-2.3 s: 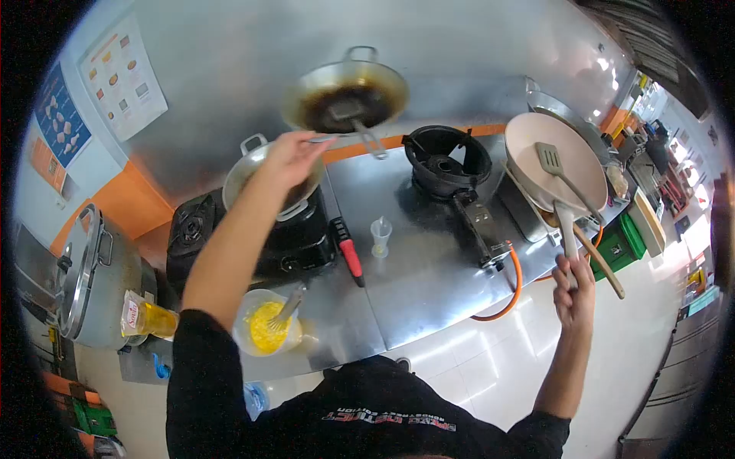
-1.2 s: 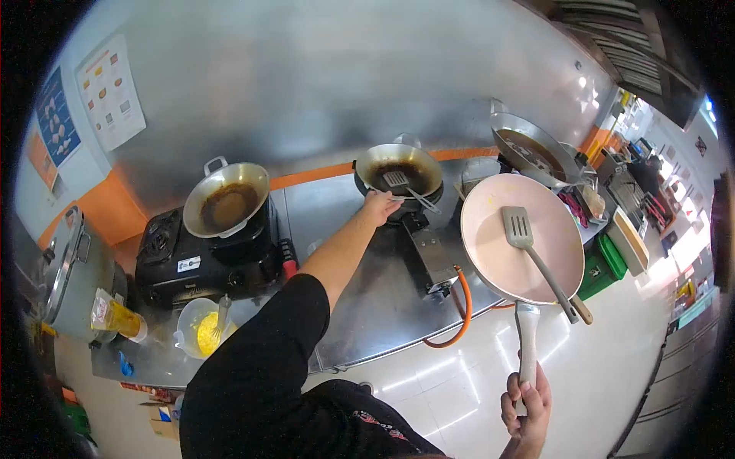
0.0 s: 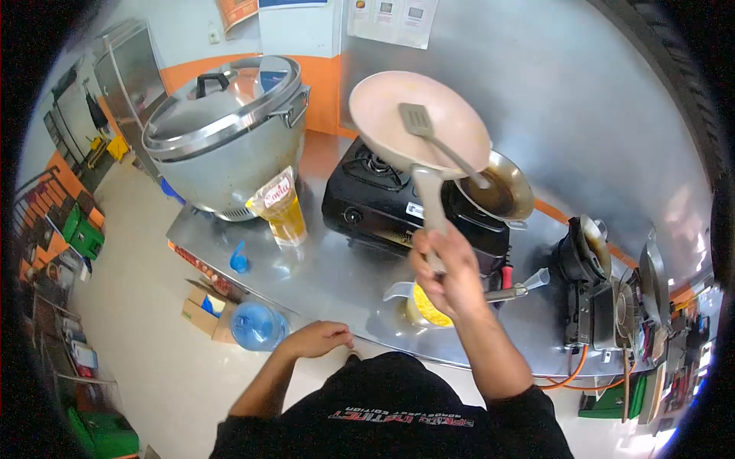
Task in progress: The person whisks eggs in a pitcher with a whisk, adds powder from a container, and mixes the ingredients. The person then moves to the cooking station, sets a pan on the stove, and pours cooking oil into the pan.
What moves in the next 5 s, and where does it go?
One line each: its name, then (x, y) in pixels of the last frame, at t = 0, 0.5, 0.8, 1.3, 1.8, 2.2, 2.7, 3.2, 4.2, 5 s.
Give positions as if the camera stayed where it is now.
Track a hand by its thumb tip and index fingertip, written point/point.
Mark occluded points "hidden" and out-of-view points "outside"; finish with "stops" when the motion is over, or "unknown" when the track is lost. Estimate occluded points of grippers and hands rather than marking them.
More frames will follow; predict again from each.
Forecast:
pink frying pan: (419, 124) (391, 131) (399, 138) (406, 142) (397, 137) (397, 137) (397, 137) (405, 137) (402, 140) (417, 146)
grey slotted spatula: (441, 146) (404, 142) (415, 150) (422, 155) (414, 152) (416, 145) (578, 208) (583, 337) (545, 338) (543, 336)
left hand: (353, 341)/(352, 344) (318, 346)/(318, 343) (324, 338)/(323, 335) (334, 297)/(335, 293) (346, 303)/(348, 298) (320, 315)/(321, 308) (365, 198)/(368, 195) (403, 161)/(405, 159) (381, 118)/(381, 117) (386, 174)/(388, 181)
right hand: (436, 228)/(432, 235) (372, 196)/(374, 195) (372, 194)/(375, 192) (385, 187)/(386, 196) (419, 169)/(422, 158) (434, 150)/(433, 147) (619, 270)/(621, 257) (581, 387)/(589, 375) (550, 378)/(555, 367) (538, 365)/(540, 368)

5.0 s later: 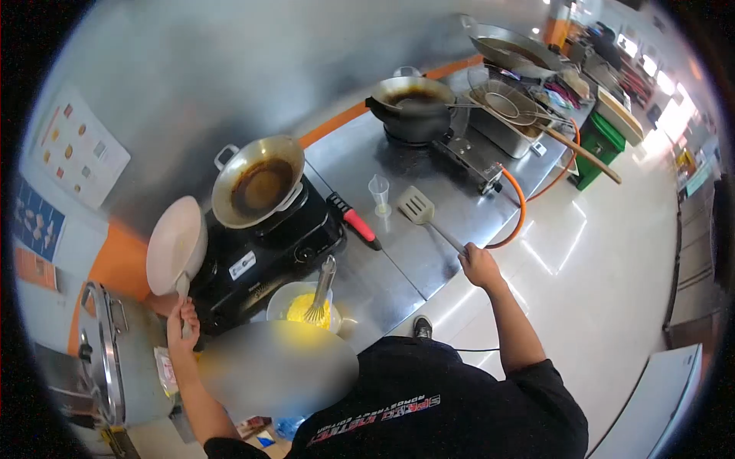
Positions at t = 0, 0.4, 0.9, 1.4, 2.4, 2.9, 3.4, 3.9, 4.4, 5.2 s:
pink frying pan: (177, 246) (130, 200) (427, 11) (524, 45) (536, 58) (540, 60) (540, 56) (537, 57) (545, 59) (539, 65)
grey slotted spatula: (438, 227) (476, 203) (565, 117) (561, 91) (546, 71) (548, 87) (543, 98) (549, 99) (541, 96) (547, 99)
left hand: (180, 294)/(186, 295) (151, 287)/(153, 289) (427, 83)/(418, 89) (518, 97)/(512, 95) (518, 108)/(509, 99) (517, 109)/(511, 100) (518, 106)/(512, 98) (516, 111)/(509, 104) (521, 107)/(516, 98) (524, 112)/(516, 103)
right hand: (462, 254)/(469, 252) (494, 248)/(498, 250) (581, 160)/(577, 163) (581, 117)/(576, 109) (555, 92)/(547, 91) (559, 108)/(550, 106) (553, 117)/(546, 118) (556, 120)/(552, 123) (551, 112)/(548, 117) (550, 118)/(548, 121)

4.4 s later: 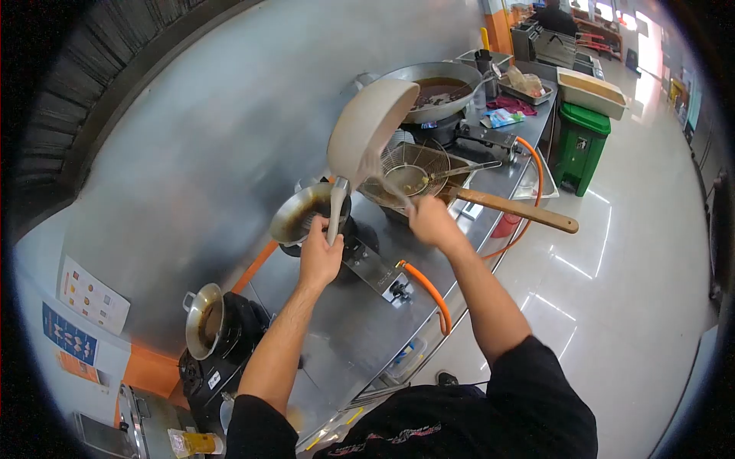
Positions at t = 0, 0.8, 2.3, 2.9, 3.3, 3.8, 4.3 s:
pink frying pan: (371, 131) (360, 150) (364, 150) (360, 142) (373, 137) (372, 139) (363, 125)
grey slotted spatula: (388, 185) (405, 180) (397, 144) (380, 144) (410, 176) (369, 177) (395, 179)
left hand: (341, 232)/(331, 225) (339, 241)/(329, 234) (342, 239)/(330, 229) (337, 216)/(325, 203) (343, 213)/(332, 203) (345, 222)/(336, 215) (321, 227)/(310, 212)
right hand: (407, 201)/(413, 205) (413, 208)/(418, 209) (416, 184)/(418, 167) (399, 187)/(403, 167) (420, 204)/(410, 200) (392, 212)/(389, 203) (413, 204)/(412, 198)

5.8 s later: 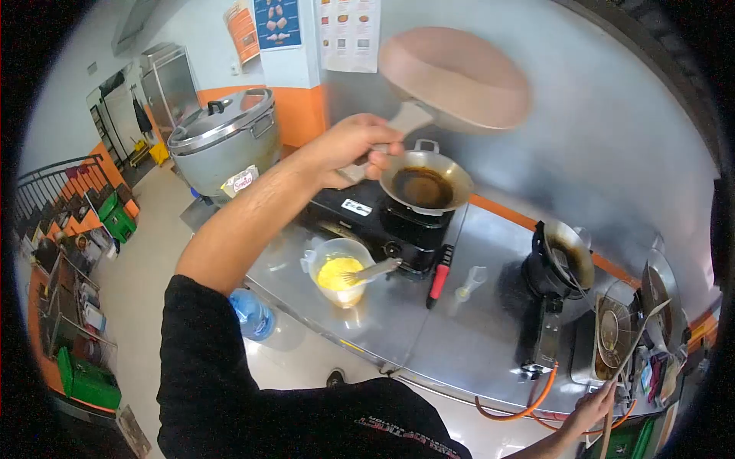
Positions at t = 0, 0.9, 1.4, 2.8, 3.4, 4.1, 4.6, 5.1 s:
pink frying pan: (455, 79) (326, 152) (331, 153) (337, 149) stops
grey slotted spatula: (634, 344) (514, 272) (494, 330) hidden (472, 310) stops
Sovia cooking oil pouch: (241, 184) (241, 184) (241, 184) (253, 200) (223, 244) (226, 276) (239, 275) (236, 277)
small clear measuring cup: (471, 283) (471, 283) (471, 283) (481, 288) (275, 268) (275, 253) stops
left hand: (403, 133)/(400, 133) (282, 187)/(281, 185) (291, 186)/(290, 185) (229, 184)/(230, 184) (194, 219)/(198, 219) (199, 249)/(204, 251) (222, 238)/(224, 241) (227, 233)/(229, 237)
right hand: (610, 382)/(615, 375) (489, 310)/(505, 307) (474, 349)/(485, 349) (478, 283)/(491, 287) (262, 270)/(274, 252) (258, 276)/(267, 252) (234, 288)/(233, 273) (230, 287)/(229, 277)

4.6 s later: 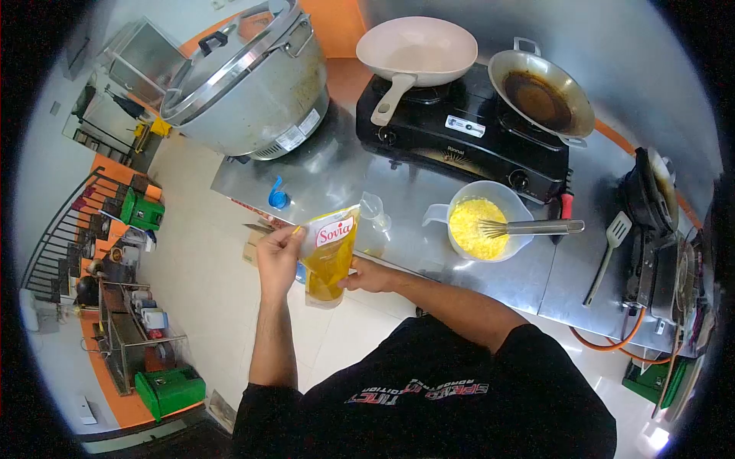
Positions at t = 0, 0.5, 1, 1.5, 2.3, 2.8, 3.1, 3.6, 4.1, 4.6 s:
Sovia cooking oil pouch: (328, 254) (326, 256) (324, 258) (322, 262) (324, 261) (327, 259) (328, 250) (318, 183) (318, 171) (320, 170)
small clear measuring cup: (373, 212) (373, 212) (373, 212) (373, 212) (373, 212) (373, 212) (373, 212) (373, 211) (374, 206) (462, 65)
left hand: (302, 227)/(305, 228) (308, 217)/(311, 219) (308, 215)/(311, 219) (308, 212)/(310, 217) (308, 210)/(310, 214) (303, 215)/(306, 219) (294, 221)/(299, 225) (283, 173)/(287, 170) (288, 175)/(289, 168) (329, 220)/(315, 214)
right hand: (338, 284)/(325, 259) (331, 283)/(320, 265) (328, 287)/(316, 269) (324, 289)/(311, 274) unknown

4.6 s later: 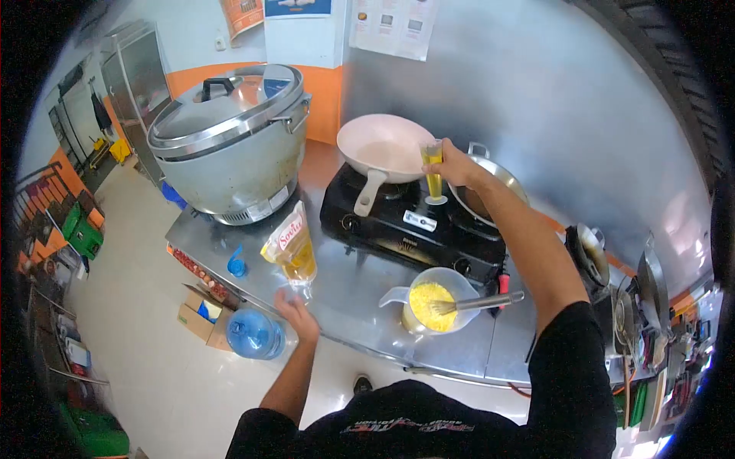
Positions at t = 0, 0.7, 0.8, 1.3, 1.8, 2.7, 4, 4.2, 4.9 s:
small clear measuring cup: (433, 171) (414, 93) (414, 88) (429, 114) (431, 119) (431, 114) (435, 159) (429, 151) (427, 155)
left hand: (295, 294)/(281, 287) (327, 295)/(314, 287) (327, 296)/(315, 287) (360, 260)/(354, 248) (350, 222)/(346, 219) (352, 223)/(346, 220) (348, 222)/(345, 222) (346, 221)/(344, 226) (345, 250)/(342, 253)
right hand: (424, 165)/(434, 145) (407, 100)/(407, 98) (405, 96)/(407, 93) (414, 123)/(414, 120) (415, 127)/(415, 123) (417, 124)/(413, 118) (436, 158)/(435, 147) stops

